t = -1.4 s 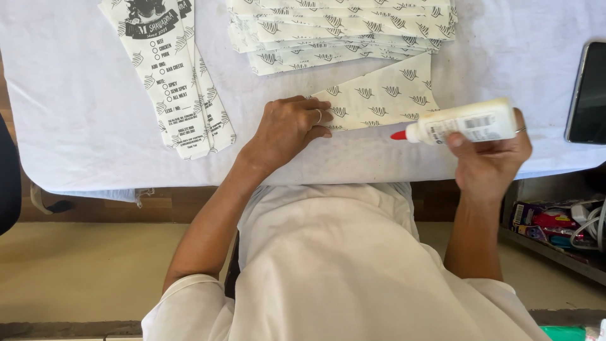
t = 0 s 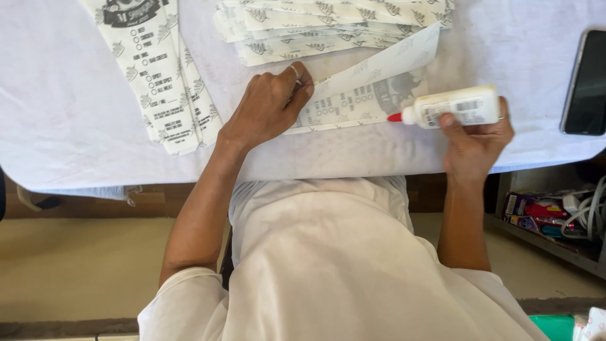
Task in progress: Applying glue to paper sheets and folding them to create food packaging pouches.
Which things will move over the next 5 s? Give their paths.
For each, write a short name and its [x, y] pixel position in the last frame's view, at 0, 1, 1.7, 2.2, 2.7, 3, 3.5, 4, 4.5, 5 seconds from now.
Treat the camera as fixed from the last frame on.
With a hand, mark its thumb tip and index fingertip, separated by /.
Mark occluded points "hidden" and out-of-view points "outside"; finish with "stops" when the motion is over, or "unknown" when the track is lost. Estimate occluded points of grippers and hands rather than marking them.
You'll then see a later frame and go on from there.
white glue bottle with red tip: [450, 108] [467, 86] [474, 93] [474, 93] [474, 93] [474, 93] [474, 93] [474, 93] [492, 98] [408, 114]
printed tapered paper pouch: [358, 98] [348, 96] [345, 99] [341, 101] [346, 98] [344, 99] [336, 157] [142, 52] [153, 79] [153, 79]
printed tapered paper pouch: hidden hidden hidden hidden hidden hidden outside [346, 94] [344, 95] [342, 101]
left hand: [305, 86]/[301, 93] [314, 129]/[312, 122] [298, 132]/[298, 131] [300, 150]/[303, 133] [375, 124]/[359, 73] [337, 147]/[276, 88] [312, 162]/[335, 148] [129, 71]/[136, 61] [309, 133]/[308, 120] [292, 110]/[289, 110]
right hand: [441, 114]/[470, 103] [473, 79]/[489, 71] [399, 115]/[396, 115] [354, 113]/[361, 65] [366, 123]/[389, 57] [363, 120]/[406, 49] [372, 11]/outside [384, 105]/[388, 93] [481, 103]/[498, 94] [397, 125]/[427, 110]

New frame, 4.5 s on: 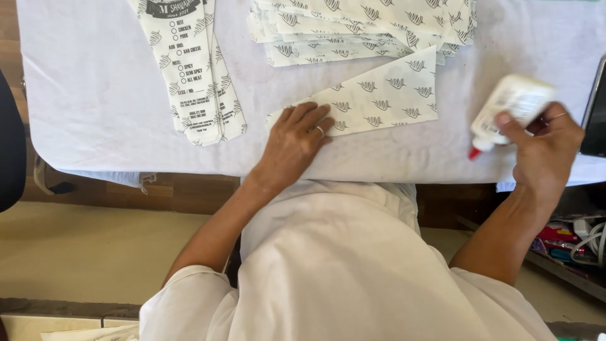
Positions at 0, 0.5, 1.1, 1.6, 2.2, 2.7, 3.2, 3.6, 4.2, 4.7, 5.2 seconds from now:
white glue bottle with red tip: [509, 112] [427, 121] [508, 117] [412, 117] [307, 123] [480, 103] [485, 102] stops
printed tapered paper pouch: [365, 99] [364, 104] [365, 102] [356, 101] [354, 95] [354, 106] [353, 111] [349, 111] [351, 104] [355, 105] [348, 155]
left hand: [327, 133]/[329, 121] [315, 109]/[311, 109] [310, 102]/[306, 107] [306, 93]/[301, 103] [302, 91]/[298, 99] [313, 135]/[303, 140] [295, 138]/[297, 139] [298, 139]/[306, 136] [371, 133]/[358, 93] [337, 159]/[282, 101] [327, 163]/[352, 143]
right hand: [498, 117]/[516, 109] [415, 132]/[445, 119] [501, 119]/[528, 124] [403, 125]/[429, 113] [306, 134]/[326, 117] [491, 93]/[504, 78] [400, 125]/[395, 125] [348, 123]/[346, 104] [377, 129]/[403, 64] [380, 127]/[412, 63] [379, 27]/outside

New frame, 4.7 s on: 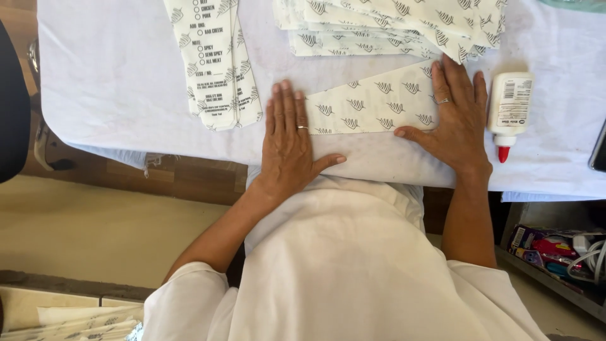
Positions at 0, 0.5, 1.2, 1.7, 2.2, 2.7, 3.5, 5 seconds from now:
white glue bottle with red tip: [509, 110] [509, 110] [513, 101] [552, 129] [443, 130] [516, 133] [349, 122] [510, 119]
printed tapered paper pouch: [374, 102] [363, 151] [213, 54] stops
printed tapered paper pouch: hidden outside [384, 98] [387, 101] [384, 103] [391, 102] [378, 93] [375, 106]
left hand: [351, 155]/[301, 92] [341, 158]/[369, 140] [294, 89]/[291, 66] [338, 125]/[340, 114] [335, 97]/[327, 100] [336, 94]/[325, 99] [332, 86]/[324, 94] [303, 130]/[311, 129]
right hand: [397, 126]/[436, 64] [408, 25]/outside [491, 105]/[510, 91] [532, 134]/[568, 114] [431, 137]/[457, 127] [508, 133]/[534, 131] [341, 132]/[362, 121] [428, 129]/[425, 128]

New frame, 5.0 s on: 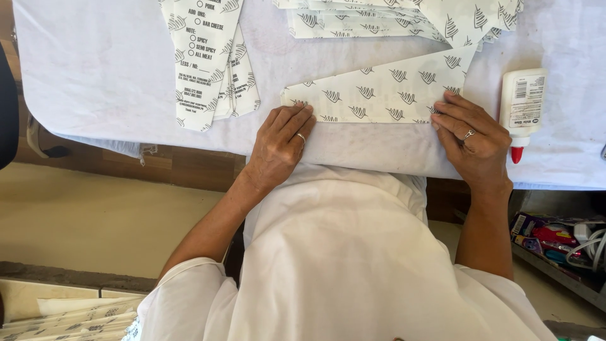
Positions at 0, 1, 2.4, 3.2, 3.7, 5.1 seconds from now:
white glue bottle with red tip: [522, 108] [522, 108] [522, 108] [523, 117] [502, 123] [440, 112]
printed tapered paper pouch: [381, 93] [385, 90] [317, 74] [200, 25] stops
printed tapered paper pouch: hidden hidden outside [398, 88] [397, 87] [402, 85]
left hand: [303, 119]/[312, 117] [335, 100]/[334, 73] [279, 86]/[273, 62] [349, 114]/[351, 97] [342, 98]/[335, 100] [335, 74]/[324, 83]
right hand: [436, 117]/[433, 117] [395, 115]/[439, 49] [433, 28]/outside [516, 116]/[537, 107] [486, 132]/[523, 118] [432, 118]/[466, 110]

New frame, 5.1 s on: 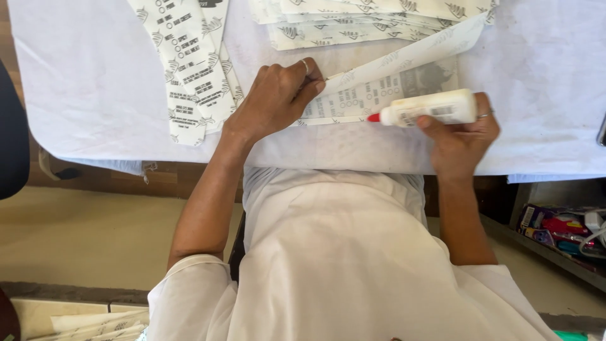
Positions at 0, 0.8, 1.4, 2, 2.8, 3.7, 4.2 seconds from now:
white glue bottle with red tip: [426, 110] [488, 74] [514, 100] stops
printed tapered paper pouch: [383, 87] [372, 88] [371, 85] [366, 88] [364, 86] [367, 146] [183, 33]
printed tapered paper pouch: hidden hidden hidden hidden hidden outside [371, 88]
left hand: [317, 82]/[308, 91] [325, 113]/[317, 112] [313, 106]/[319, 107] [310, 117]/[321, 111] [361, 122]/[309, 58] [328, 160]/[347, 144] [145, 59]/[115, 29]
right hand: [418, 117]/[450, 107] [491, 68]/[512, 57] [410, 114]/[408, 113] [383, 103]/[393, 57] [384, 115]/[411, 47] [405, 21]/outside [406, 114]/[398, 91]

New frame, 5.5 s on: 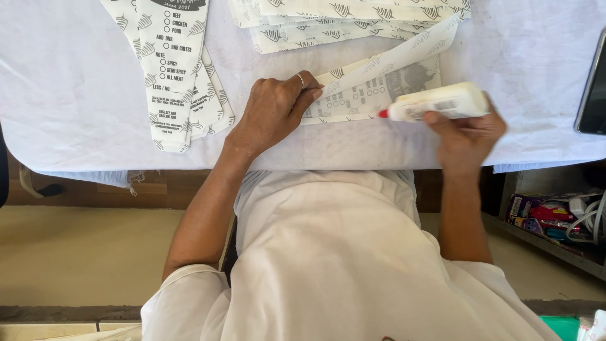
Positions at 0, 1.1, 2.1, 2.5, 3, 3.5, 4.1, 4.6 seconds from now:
white glue bottle with red tip: [437, 104] [370, 106] [481, 77] [487, 82] stops
printed tapered paper pouch: [369, 89] [360, 79] [353, 95] [350, 95] [354, 94] [353, 91] [347, 95] [357, 95]
left hand: [314, 88]/[311, 91] [310, 78]/[306, 87] [298, 127]/[297, 120] [281, 126]/[285, 127] [282, 123]/[308, 119] [332, 109]/[326, 100] [291, 120]/[279, 85] [351, 135]/[350, 88]
right hand: [426, 113]/[453, 97] [362, 114]/[379, 102] [469, 78]/[470, 76] [402, 113]/[398, 113] [390, 128]/[388, 115] [365, 112]/[382, 90] [369, 114]/[389, 46] [375, 113]/[395, 49]

